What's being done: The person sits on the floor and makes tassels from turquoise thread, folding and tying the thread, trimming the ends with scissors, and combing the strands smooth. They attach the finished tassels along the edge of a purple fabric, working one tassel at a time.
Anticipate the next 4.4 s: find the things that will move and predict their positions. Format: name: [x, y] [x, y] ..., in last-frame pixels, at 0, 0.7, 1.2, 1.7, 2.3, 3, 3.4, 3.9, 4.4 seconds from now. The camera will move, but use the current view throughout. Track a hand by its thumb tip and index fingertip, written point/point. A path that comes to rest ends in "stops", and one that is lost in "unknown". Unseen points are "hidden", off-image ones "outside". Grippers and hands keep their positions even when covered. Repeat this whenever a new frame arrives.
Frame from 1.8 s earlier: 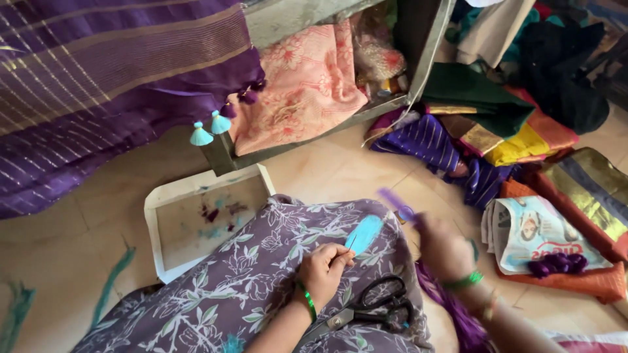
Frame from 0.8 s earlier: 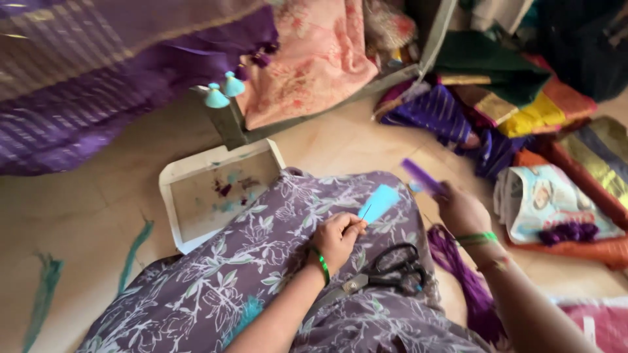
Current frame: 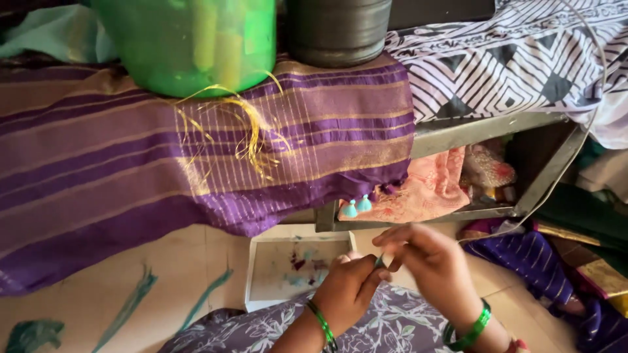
short turquoise thread bundle (tassel): [381, 261] [376, 270] [368, 268] [360, 266] [342, 276] [337, 263] [344, 253] [366, 204] [362, 258]
purple fabric with gold stripes: [201, 162] [220, 161] [207, 162] [201, 163] [193, 158] [187, 157] [181, 156] [186, 156] [187, 158]
thin metal needle: hidden hidden hidden hidden [348, 221] [369, 210] [382, 204] [414, 163] hidden
left hand: [384, 274]/[378, 273] [369, 217]/[371, 216] [343, 239]/[340, 246] [350, 245]/[348, 250] [341, 236]/[356, 246] [337, 227]/[349, 240] [337, 221]/[350, 234] [342, 228]/[347, 240] [346, 241]/[350, 240]
right hand: [394, 248]/[391, 246] [390, 251]/[392, 247] [367, 244]/[360, 242] [374, 246]/[366, 243] [360, 244]/[358, 236] [355, 227]/[357, 223] [379, 199]/[379, 205] [425, 153]/[430, 155] [413, 247]/[400, 255]

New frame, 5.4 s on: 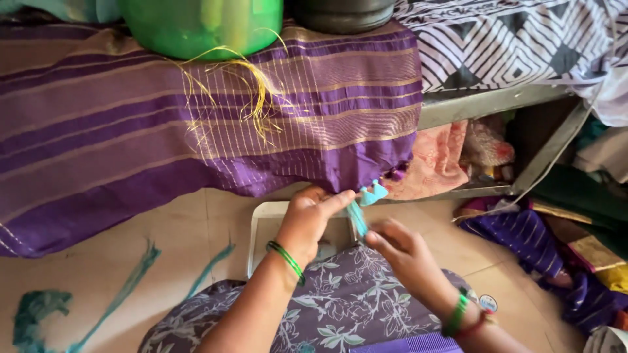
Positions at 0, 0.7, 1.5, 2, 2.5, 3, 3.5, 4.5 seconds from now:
purple plastic comb: [407, 345] [420, 242] [406, 206] [409, 210] hidden hidden hidden [400, 325]
short turquoise thread bundle (tassel): [357, 218] [350, 224] [344, 224] [345, 217] [349, 219] [352, 228] [368, 233] [352, 230]
purple fabric with gold stripes: [208, 123] [212, 127] [206, 126] [208, 125] [209, 132] [204, 144] [207, 150] [211, 138]
thin gold tying thread: hidden hidden hidden hidden hidden hidden [389, 226] [368, 258]
left hand: [348, 196]/[348, 201] [351, 197]/[360, 206] [350, 198]/[359, 208] [349, 196]/[358, 206] [349, 209]/[358, 219] [349, 237]/[350, 228] [358, 219]/[366, 220] [336, 206]/[345, 206]
right hand: [369, 238]/[362, 236] [419, 257]/[394, 240] [397, 222]/[378, 208] [392, 225]/[378, 219] unknown

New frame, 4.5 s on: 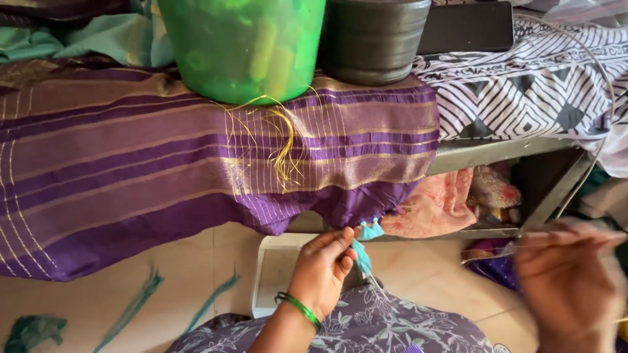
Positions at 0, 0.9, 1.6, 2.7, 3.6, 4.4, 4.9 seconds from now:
short turquoise thread bundle (tassel): [361, 257] [366, 252] [355, 262] [347, 260] [338, 246] [335, 243] [326, 245]
purple fabric with gold stripes: [228, 162] [232, 158] [233, 154] [234, 151] [240, 160] [237, 159] [230, 164]
thin gold tying thread: [378, 286] [370, 278] [362, 291] [351, 283] hidden hidden hidden
left hand: [346, 233]/[355, 233] [362, 236]/[371, 238] [357, 241]/[360, 245] [350, 241]/[352, 243] [349, 244]/[345, 241] [345, 240]/[341, 234] [339, 242]/[336, 235]
right hand: [595, 242]/[594, 252] [381, 280]/[379, 263] [375, 247]/[370, 239] [353, 239]/[352, 230] [348, 235]/[350, 225] [341, 226]/[346, 223] [361, 249]/[345, 245]

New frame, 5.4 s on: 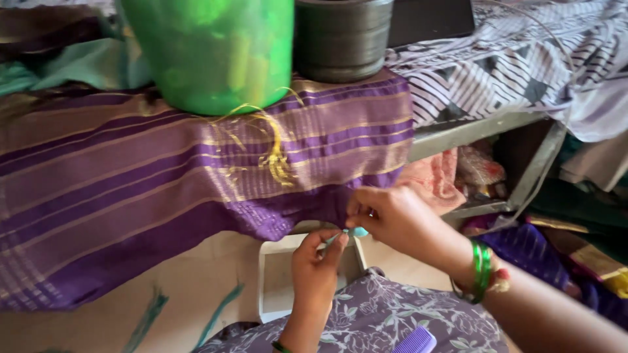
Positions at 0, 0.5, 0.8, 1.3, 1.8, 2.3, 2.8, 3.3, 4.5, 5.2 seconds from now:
short turquoise thread bundle (tassel): [331, 241] [350, 243] [355, 242] [351, 240] [350, 239] [350, 228] [359, 243] [355, 241] [347, 223] [347, 236]
purple fabric with gold stripes: [211, 181] [214, 175] [213, 175] [212, 172] [208, 172] [207, 171] [217, 166] [207, 170] [201, 161] [207, 164]
thin gold tying thread: hidden hidden hidden hidden hidden hidden [366, 260] hidden hidden [348, 223]
left hand: [341, 237]/[336, 233] [341, 232]/[338, 236] [348, 235]/[341, 237] [336, 228]/[341, 234] [338, 230]/[337, 231] [355, 235]/[353, 231] [348, 231]/[350, 231] [347, 231]/[347, 231] [359, 238]/[354, 230] [337, 218]/[332, 222]
right hand: [345, 224]/[345, 216] [356, 228]/[354, 231] [355, 230]/[352, 231] [356, 230]/[354, 231] [355, 229]/[356, 229] [365, 232]/[365, 226] [365, 228]/[353, 207] [361, 230]/[356, 220] [357, 229]/[357, 228] [368, 223]/[357, 220]

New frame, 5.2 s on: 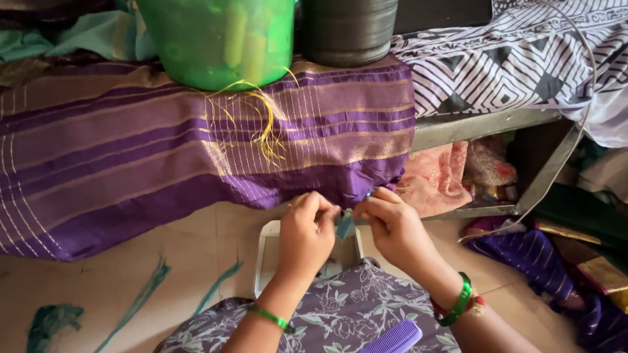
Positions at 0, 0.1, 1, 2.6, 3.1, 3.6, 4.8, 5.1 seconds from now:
black-handled scissors: hidden hidden hidden hidden hidden [442, 320] [457, 251] [413, 235]
short turquoise thread bundle (tassel): [344, 226] [342, 222] [350, 231] [344, 216] [338, 209] [340, 220] [333, 217] [327, 226]
purple fabric with gold stripes: [211, 145] [209, 143] [212, 144] [211, 143] [201, 154] [197, 151] [190, 151] [198, 147]
left hand: [336, 207]/[330, 211] [332, 204]/[327, 209] [342, 214]/[343, 216] [346, 228]/[344, 230] [334, 208]/[332, 213] [334, 220]/[332, 223] [337, 206]/[340, 212] [334, 220]/[343, 221]
right hand: [367, 215]/[356, 211] [368, 216]/[354, 213] [356, 213]/[349, 196] [374, 308]/[375, 304] unknown

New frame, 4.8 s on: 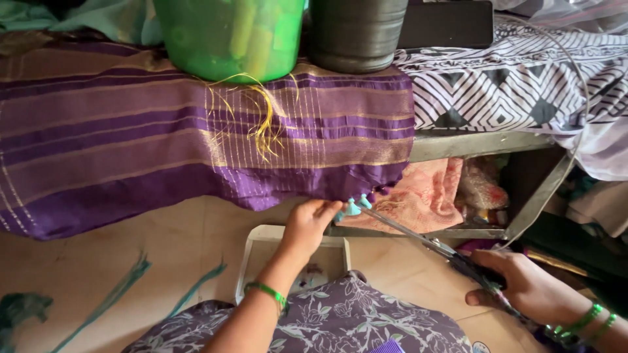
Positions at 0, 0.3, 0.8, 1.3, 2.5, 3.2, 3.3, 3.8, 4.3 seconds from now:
black-handled scissors: [456, 258] [416, 239] [401, 236] hidden outside stops
short turquoise thread bundle (tassel): [341, 213] [335, 220] [346, 198] [346, 198] [357, 196] [360, 180] stops
long turquoise thread skein: hidden hidden hidden hidden outside outside outside outside [271, 333]
purple fabric with gold stripes: [211, 135] [219, 132] [227, 137] [227, 137] [253, 145] [370, 145] stops
turquoise thread offcut: hidden hidden [328, 234] [327, 246] outside hidden hidden hidden outside
left hand: [341, 206]/[343, 213] [338, 220]/[346, 222] [328, 223]/[337, 224] [321, 231]/[331, 233] [346, 189]/[342, 190] outside outside outside outside
right hand: [463, 299]/[460, 251] [432, 289]/[445, 253] [423, 277]/[436, 259] outside outside [356, 327]/[351, 318] [351, 323]/[346, 314] outside [309, 295]/[309, 299]

